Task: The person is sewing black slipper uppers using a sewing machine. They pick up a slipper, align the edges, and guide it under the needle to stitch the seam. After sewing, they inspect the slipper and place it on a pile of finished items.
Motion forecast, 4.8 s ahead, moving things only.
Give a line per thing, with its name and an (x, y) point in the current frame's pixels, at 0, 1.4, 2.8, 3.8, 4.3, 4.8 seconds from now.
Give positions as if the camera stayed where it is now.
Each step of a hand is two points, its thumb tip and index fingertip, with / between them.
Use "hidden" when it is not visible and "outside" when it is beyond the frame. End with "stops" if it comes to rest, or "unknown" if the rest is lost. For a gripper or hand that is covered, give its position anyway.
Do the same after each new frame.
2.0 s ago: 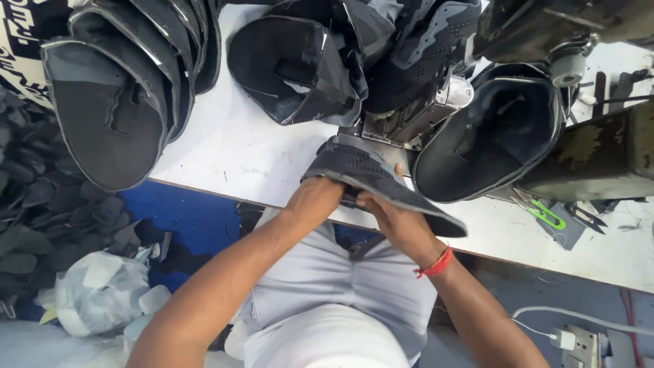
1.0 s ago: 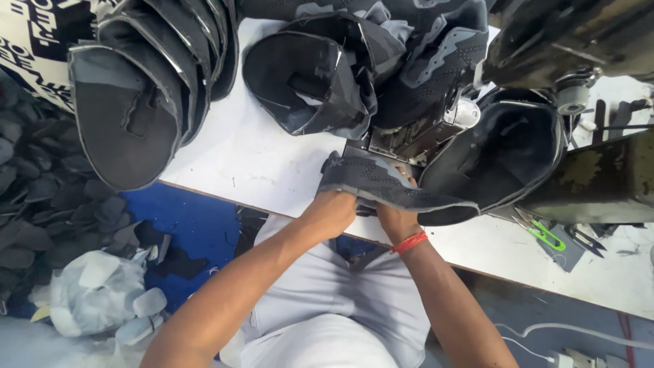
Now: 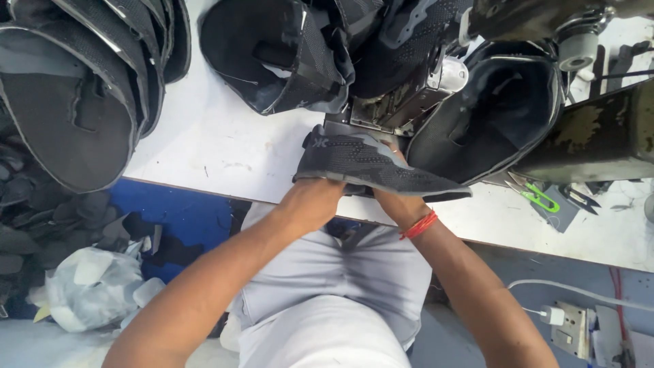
black and grey shoe upper: (368, 167) (364, 171) (452, 188) (479, 130) stops
black and grey shoe upper: (271, 56) (271, 56) (271, 56) (348, 162) (363, 195) (327, 183)
left hand: (337, 195)/(339, 183) (356, 233)/(356, 202) (325, 131)/(316, 93) (355, 225)/(355, 219) (358, 223)/(358, 220) (316, 220)/(320, 207)
right hand: (375, 170)/(369, 155) (331, 220)/(312, 198) (474, 203)/(474, 191) (425, 213)/(424, 176) (463, 155)/(460, 168) (402, 209)/(407, 201)

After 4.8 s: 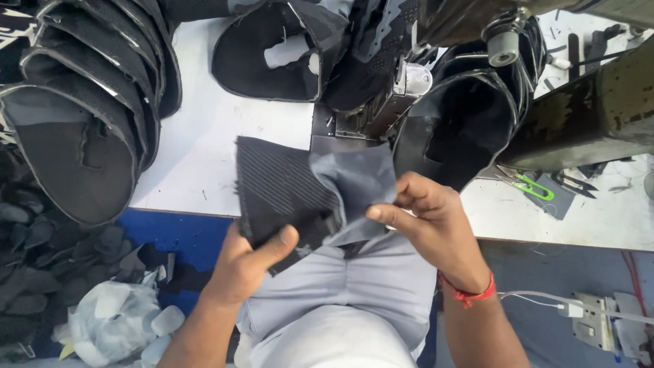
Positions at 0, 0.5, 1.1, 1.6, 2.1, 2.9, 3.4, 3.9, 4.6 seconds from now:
black and grey shoe upper: (310, 199) (309, 191) (300, 210) (297, 205) (288, 194) (305, 167) (317, 162) (322, 163) (327, 159)
left hand: (292, 234)/(299, 222) (293, 222)/(300, 227) (251, 181)/(285, 173) (247, 182)/(276, 175) (245, 192)/(271, 185) (297, 199)/(303, 171) (325, 214)/(304, 185) (327, 208)/(311, 187) (326, 206)/(315, 189)
right hand: (373, 216)/(378, 208) (358, 241)/(361, 207) (336, 254)/(336, 215) (361, 258)/(355, 234) (363, 241)/(360, 216) (314, 239)/(293, 224) (338, 188)/(326, 168) (344, 187)/(330, 168) (329, 192)/(330, 176)

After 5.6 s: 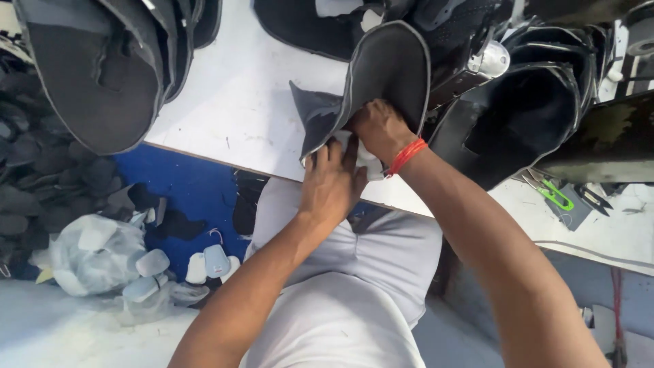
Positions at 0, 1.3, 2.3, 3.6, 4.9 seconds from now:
black and grey shoe upper: (363, 92) (350, 134) (390, 111) (365, 135) (359, 172)
left hand: (364, 171)/(351, 136) (360, 156)/(361, 134) (348, 153)/(354, 145) (361, 123)/(365, 89) (336, 186)/(345, 155)
right hand: (364, 127)/(360, 119) (359, 155)/(352, 129) (351, 180)/(344, 158) (376, 168)/(371, 144) (369, 178)/(355, 147)

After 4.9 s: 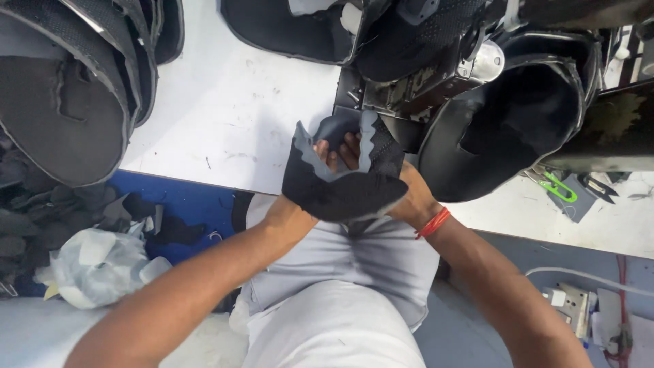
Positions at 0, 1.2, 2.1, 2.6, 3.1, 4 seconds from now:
black and grey shoe upper: (344, 174) (350, 137) (290, 127) (304, 125) (299, 124) (303, 130)
left hand: (321, 190)/(328, 156) (353, 191)/(361, 181) (295, 145)/(313, 110) (313, 124)/(317, 110) (315, 140)/(328, 125) (305, 141)/(309, 131)
right hand: (355, 179)/(337, 149) (311, 178)/(318, 131) (332, 151)/(323, 129) (346, 149)/(344, 140) (343, 154)/(332, 138) (333, 167)/(332, 150)

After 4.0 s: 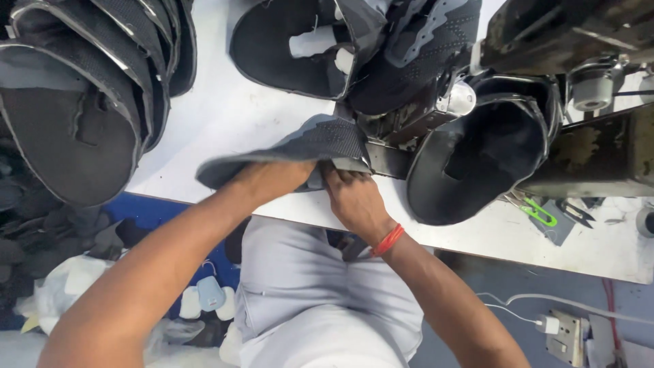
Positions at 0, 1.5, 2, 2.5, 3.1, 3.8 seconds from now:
black and grey shoe upper: (301, 151) (276, 161) (325, 145) (336, 141) (337, 141) (347, 147)
left hand: (303, 162)/(307, 152) (316, 182)/(300, 148) (293, 167)/(295, 143) (294, 164)/(298, 147) (309, 161)/(308, 156) (317, 176)/(318, 157)
right hand: (330, 186)/(329, 171) (326, 167)/(316, 155) (329, 162)/(318, 141) (338, 163)/(318, 140) (325, 154)/(323, 125) (340, 148)/(332, 135)

